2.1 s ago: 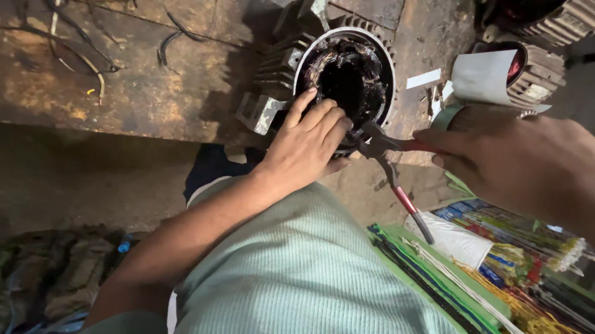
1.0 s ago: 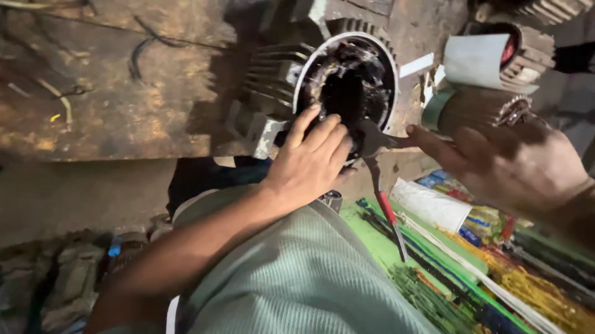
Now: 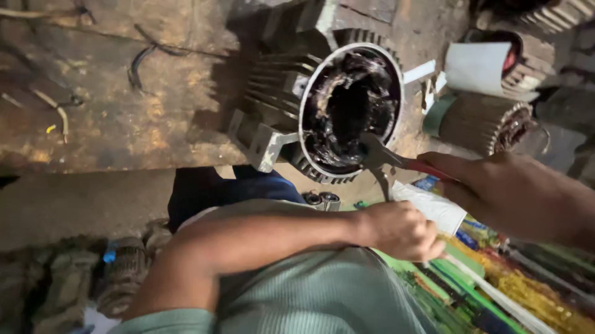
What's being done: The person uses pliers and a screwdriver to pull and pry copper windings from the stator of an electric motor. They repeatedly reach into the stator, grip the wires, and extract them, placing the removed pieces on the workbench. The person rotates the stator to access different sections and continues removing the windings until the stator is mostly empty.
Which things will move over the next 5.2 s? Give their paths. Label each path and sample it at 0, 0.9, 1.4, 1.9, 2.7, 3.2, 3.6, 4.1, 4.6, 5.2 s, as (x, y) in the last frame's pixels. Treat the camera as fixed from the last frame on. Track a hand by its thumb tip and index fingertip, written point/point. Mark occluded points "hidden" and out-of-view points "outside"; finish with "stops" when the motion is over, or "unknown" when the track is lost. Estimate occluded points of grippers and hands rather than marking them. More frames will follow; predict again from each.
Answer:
red-handled cutting pliers: (392, 169) (391, 168) (395, 165) (394, 156) (393, 153) (391, 161) (393, 154) (392, 152) (398, 147) (363, 140)
left hand: (440, 253)/(413, 235) (436, 251)/(405, 234) (441, 227)/(444, 226) (440, 204)/(444, 212) (446, 210)/(465, 178) (440, 212)/(456, 197) (451, 211)/(475, 196) (428, 257)/(466, 200) (445, 189)/(456, 190) (351, 176)/(362, 163)
right hand: (447, 187)/(422, 161) (431, 203)/(419, 167) (440, 198)/(429, 162) (451, 194)/(466, 183) (452, 206)/(443, 202) (422, 237)/(431, 231) (447, 229)/(433, 219) (419, 223)/(412, 208) (412, 213)/(417, 211) (366, 167)/(355, 165)

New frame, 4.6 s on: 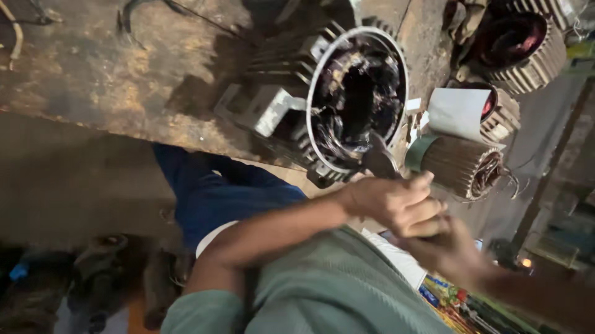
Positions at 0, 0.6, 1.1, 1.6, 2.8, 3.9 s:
finned motor stator with burnt windings: (340, 95) (340, 95) (310, 73) (312, 81) (373, 55) outside
red-handled cutting pliers: (387, 169) (348, 165) (361, 122) (393, 139) stops
left hand: (435, 214)/(446, 216) (346, 181)/(363, 161) (227, 95)/(201, 60) (219, 90)/(193, 48) outside outside
right hand: (397, 241)/(401, 241) (348, 193)/(336, 190) (357, 147)/(370, 129) (351, 146)/(389, 101) (512, 57)/(464, 43) (304, 192)/(303, 184)

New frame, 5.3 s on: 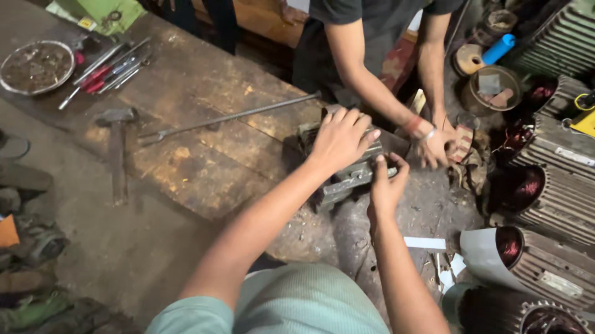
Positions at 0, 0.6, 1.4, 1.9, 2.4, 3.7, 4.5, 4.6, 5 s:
finned motor stator with burnt windings: (349, 162) (356, 158) (354, 181) (290, 187) (270, 187) (275, 192) (280, 197) (282, 198) (286, 198)
left hand: (377, 136)/(365, 125) (393, 126)/(381, 128) (388, 153)/(371, 158) (261, 185)/(267, 178) (243, 212)/(244, 192) (281, 222)/(274, 216) (266, 227)/(267, 214) (268, 226)/(267, 220) (287, 219)/(278, 211)
right hand: (383, 153)/(393, 148) (381, 140)/(385, 130) (379, 180)/(379, 169) (339, 221)/(355, 202) (310, 224)/(317, 208) (336, 237)/(338, 228) (331, 249)/(336, 242) stops

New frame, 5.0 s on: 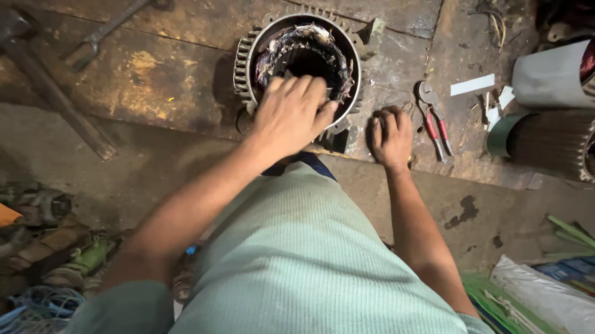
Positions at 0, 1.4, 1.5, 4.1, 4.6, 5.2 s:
finned motor stator with burnt windings: (302, 74) (305, 86) (305, 86) (319, 85) stops
red-handled screwdriver: hidden hidden hidden (400, 190) (382, 171) (367, 166)
left hand: (334, 104)/(317, 98) (162, 86)/(138, 70) (188, 90)/(156, 68) (320, 10)/outside (316, 11)/outside (316, 11)/(300, 9)
right hand: (374, 117)/(377, 110) (379, 121)/(383, 114) (378, 121)/(384, 112) (420, 241)/(414, 195) (406, 214)/(389, 171) (390, 198)/(377, 166)

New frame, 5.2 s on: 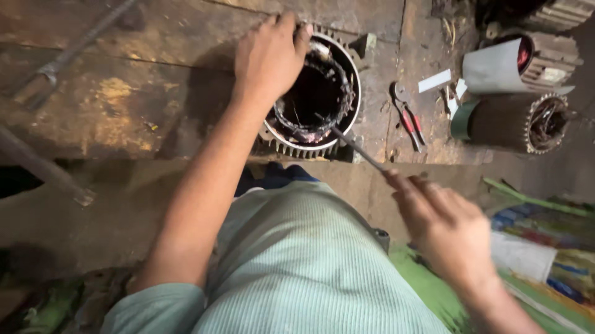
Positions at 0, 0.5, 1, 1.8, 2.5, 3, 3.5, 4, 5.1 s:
finned motor stator with burnt windings: (307, 95) (306, 89) (297, 84) (276, 81) (274, 79) (283, 82) (289, 86) (296, 87) (297, 83)
red-handled screwdriver: (381, 170) (364, 142) (348, 102) (396, 142) (389, 146) (396, 163) (381, 165) (387, 166) (354, 85)
left hand: (309, 29)/(290, 26) (304, 30)/(288, 25) (300, 29)/(288, 23) (327, 105)/(325, 93) (324, 79)/(310, 86) (309, 99)/(313, 90) (305, 101)/(311, 91) (312, 107)/(313, 98) (306, 120)/(311, 103)
right hand: (405, 196)/(392, 169) (392, 152)/(385, 135) (364, 86)/(388, 78) (420, 169)/(429, 150) (417, 174)/(420, 153) (429, 192)/(425, 169) (412, 199)/(408, 177) (414, 200)/(414, 178) (354, 76)/(385, 65)

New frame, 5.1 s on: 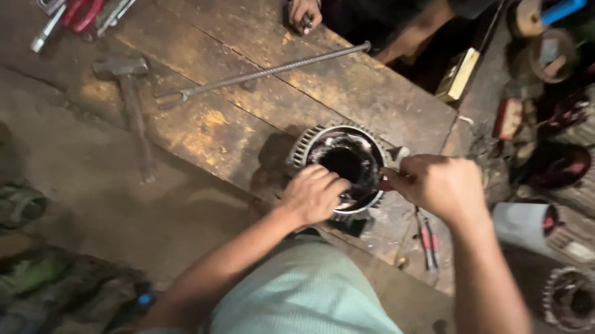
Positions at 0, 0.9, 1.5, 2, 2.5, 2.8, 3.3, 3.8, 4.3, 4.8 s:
finned motor stator with burnt windings: (341, 171) (343, 172) (341, 171) (347, 162) (381, 139) (376, 145) (377, 145) (375, 180) (370, 184) (349, 204)
red-handled screwdriver: (383, 184) (419, 196) (453, 190) stops
left hand: (337, 195)/(345, 184) (329, 188)/(334, 181) (314, 181)/(282, 162) (320, 159)/(315, 132) (375, 117)/(385, 87) (374, 139)/(386, 99) (375, 129)/(392, 95) (374, 153)/(394, 131) (379, 179)/(395, 163) (352, 238)/(367, 226)
right hand: (383, 174)/(408, 176) (413, 218)/(428, 210) (410, 175)/(421, 158) (396, 172)/(393, 167) (402, 189)/(403, 179) (397, 185)/(402, 172) (362, 191)/(382, 163) (361, 239)/(379, 206) (416, 158)/(399, 145) (408, 191)/(391, 186)

